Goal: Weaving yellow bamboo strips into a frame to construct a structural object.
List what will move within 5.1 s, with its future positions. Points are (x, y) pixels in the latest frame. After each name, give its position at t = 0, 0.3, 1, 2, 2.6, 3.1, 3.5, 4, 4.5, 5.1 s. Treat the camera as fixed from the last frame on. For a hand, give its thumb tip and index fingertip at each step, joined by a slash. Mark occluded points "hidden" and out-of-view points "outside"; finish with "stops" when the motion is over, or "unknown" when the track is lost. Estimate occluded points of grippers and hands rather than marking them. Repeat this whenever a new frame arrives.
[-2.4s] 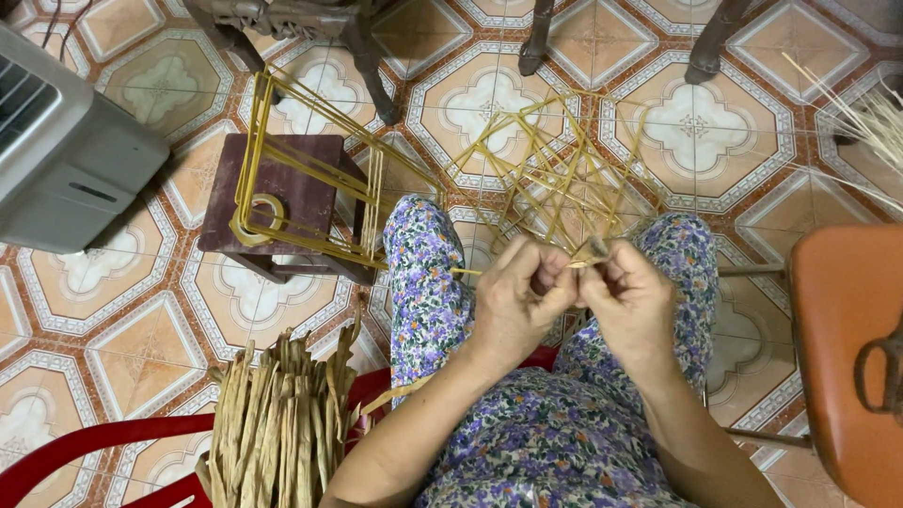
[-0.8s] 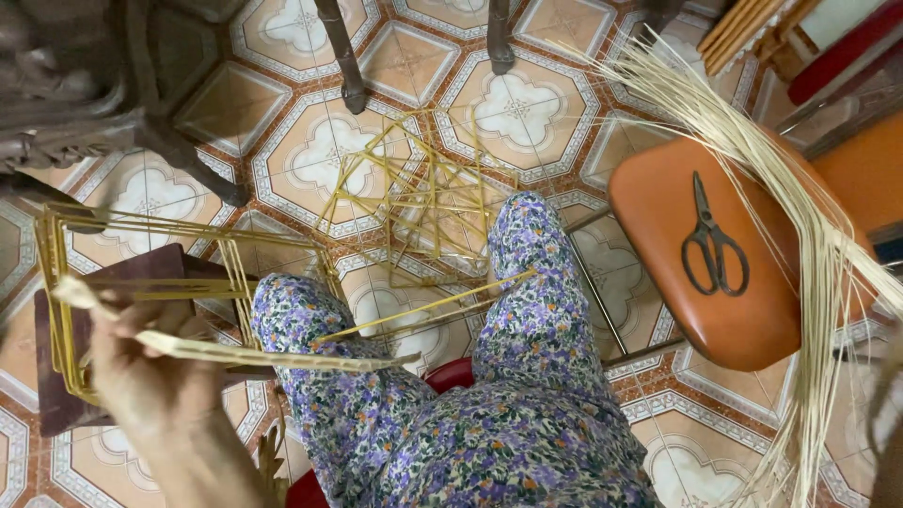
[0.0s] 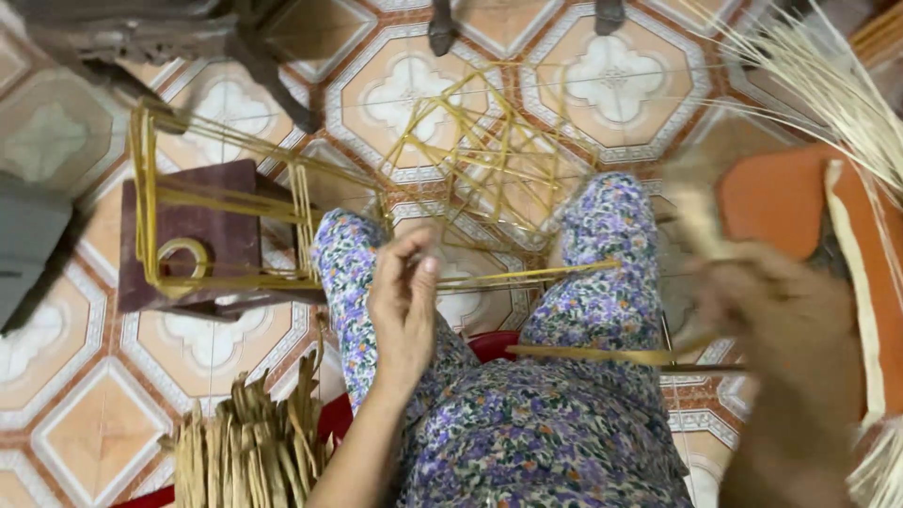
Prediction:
yellow rectangular frame: (515, 275) (524, 267) (504, 258) (531, 233) (537, 237) (532, 239) (558, 237) (529, 238) (545, 234) (547, 243)
flat dried fiber strip: (713, 261) (645, 239) (627, 214) (540, 287) (482, 261) (466, 282) (506, 286) (459, 135) (464, 267) (408, 119)
left hand: (432, 256)/(432, 235) (394, 252)/(427, 263) (352, 245)/(387, 266) (425, 249)/(436, 246) (421, 247)/(426, 238) (424, 265)/(422, 253) (424, 258)/(426, 248) (442, 255)/(434, 246) (442, 254)/(455, 237) (438, 247)/(451, 247)
right hand: (722, 273)/(697, 269) (631, 234)/(622, 238) (628, 218)/(616, 224) (557, 296)/(547, 292) (480, 260)/(474, 256) (481, 294)/(472, 284) (465, 242)/(449, 258) (526, 80)/(471, 120) (468, 282)/(465, 295) (700, 16)/(634, 26)

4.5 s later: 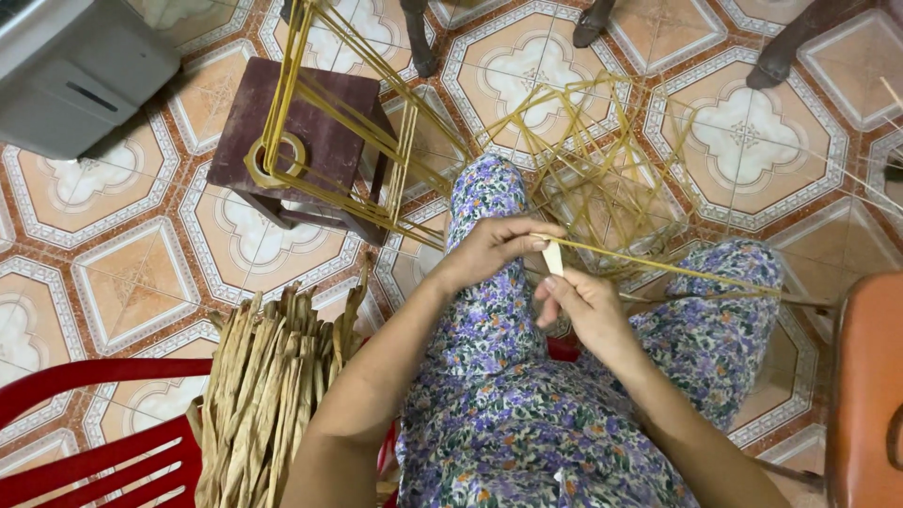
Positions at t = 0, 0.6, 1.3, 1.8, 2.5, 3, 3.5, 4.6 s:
yellow rectangular frame: (660, 265) (641, 273) (634, 278) (629, 275) (634, 275) (640, 275) (648, 267) (658, 267)
flat dried fiber strip: (555, 265) (556, 98) (556, 205) (550, 206) (549, 205) (550, 205) (565, 136) (583, 179)
thin pale bamboo strand: hidden hidden outside outside outside hidden hidden (526, 234)
left hand: (543, 245)/(561, 233) (530, 236)/(541, 240) (547, 227)/(548, 251) (541, 229)/(547, 248) (544, 228)/(550, 244) (545, 225)/(551, 242) (557, 212)/(566, 197) (531, 246)/(533, 220)
right hand: (551, 282)/(540, 293) outside outside outside outside unknown

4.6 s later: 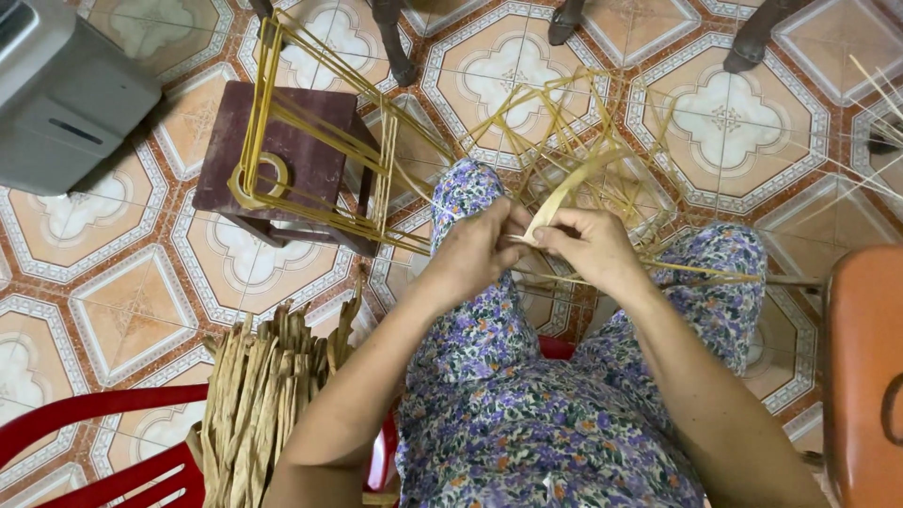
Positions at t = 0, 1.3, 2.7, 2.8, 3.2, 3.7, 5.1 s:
yellow rectangular frame: (652, 264) (689, 269) (656, 262) (630, 258) (652, 263) (654, 270) (631, 277)
flat dried fiber strip: (571, 181) (644, 314) (669, 311) (679, 280) (633, 275) (590, 270) (584, 210)
thin pale bamboo strand: (519, 238) (471, 216) (555, 146) (534, 142) (562, 154) (553, 144) hidden
left hand: (525, 251)/(524, 224) (541, 255)/(555, 237) (557, 203)/(554, 215) (564, 229)/(553, 221) (559, 237)/(552, 227) (550, 229)/(595, 193) (562, 248)/(562, 252)
right hand: (540, 237)/(534, 228) (612, 249)/(586, 257) (650, 264)/(614, 264) (674, 231)/(631, 222) (584, 283)/(591, 251) (615, 280)/(601, 292) outside

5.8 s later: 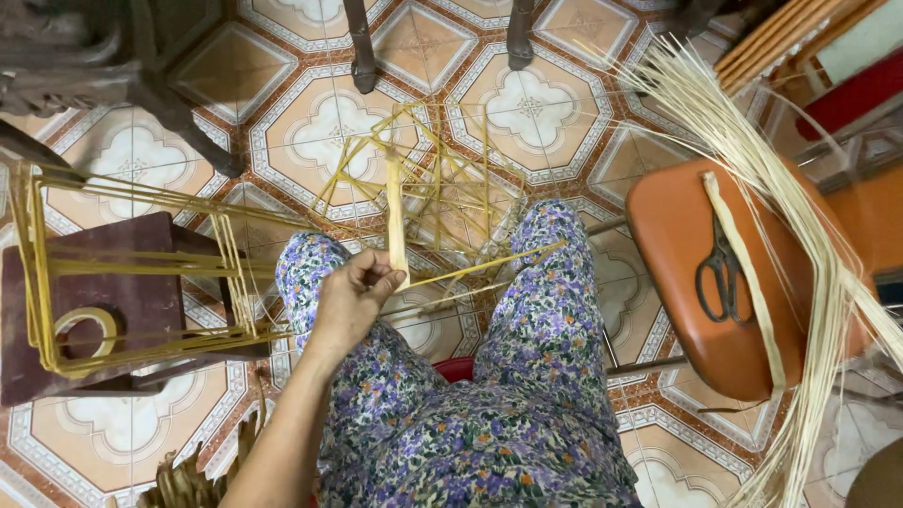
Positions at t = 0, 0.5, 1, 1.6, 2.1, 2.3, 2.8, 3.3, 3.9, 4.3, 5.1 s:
yellow rectangular frame: (468, 270) (461, 265) (499, 251) (470, 262) (476, 261) (472, 262) (473, 257) (473, 254) (471, 256) (459, 262) (469, 262)
flat dried fiber strip: (395, 212) (391, 208) (397, 194) (435, 213) hidden hidden hidden hidden (473, 320) (432, 155) (509, 283)
thin pale bamboo strand: hidden hidden (289, 307) (294, 311) (294, 319) (282, 321) (296, 306) (295, 303) (295, 300) (300, 315) (307, 303)
thin pale bamboo strand: (724, 184) (544, 130) (553, 199) (544, 203) (536, 195) (532, 197) (541, 197) (537, 188) (551, 200) (570, 201) (579, 204)
left hand: (400, 280)/(401, 274) (398, 276)/(394, 264) (397, 267)/(390, 256) (401, 260)/(388, 254) (403, 277)/(407, 277) (419, 300)/(413, 285) (409, 287)/(408, 269) (406, 286)/(409, 264) (412, 280)/(405, 269) (410, 269)/(412, 276) (433, 270)/(429, 267)

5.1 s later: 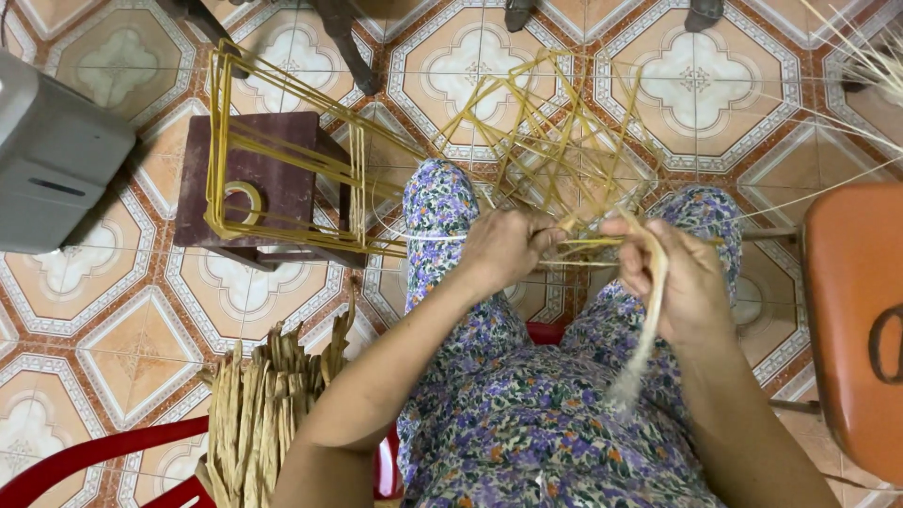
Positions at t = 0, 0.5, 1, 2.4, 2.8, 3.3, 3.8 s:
yellow rectangular frame: (607, 241) (622, 244) (621, 240) (620, 246) (620, 247) (620, 246) (608, 260)
flat dried fiber strip: (656, 275) (550, 272) (562, 266) hidden (564, 256) (604, 261) (599, 206)
thin pale bamboo strand: (769, 209) (773, 210) (750, 192) (567, 128) (576, 139) (532, 79) hidden
left hand: (563, 239)/(558, 235) (557, 238)/(558, 241) (588, 236)/(581, 236) (580, 241)/(558, 227) (576, 242)/(563, 242) (542, 219)/(522, 138) (575, 253)/(574, 254)
right hand: (631, 232)/(601, 240) (554, 274)/(555, 256) (573, 284)/(562, 289) (568, 284)/(577, 248) (562, 279)/(578, 247) (616, 262)/(606, 275) (630, 176)/(607, 177)

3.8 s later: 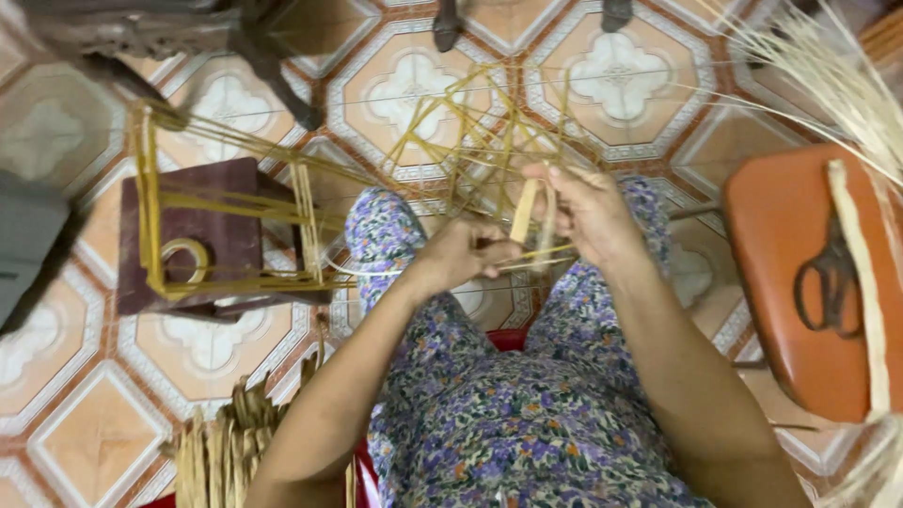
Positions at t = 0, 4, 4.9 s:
yellow rectangular frame: (547, 254) (535, 248) (521, 254)
flat dried fiber strip: (528, 205) (500, 237) (502, 238)
left hand: (513, 253)/(515, 254) (490, 241)/(485, 218) (641, 248)/(643, 253)

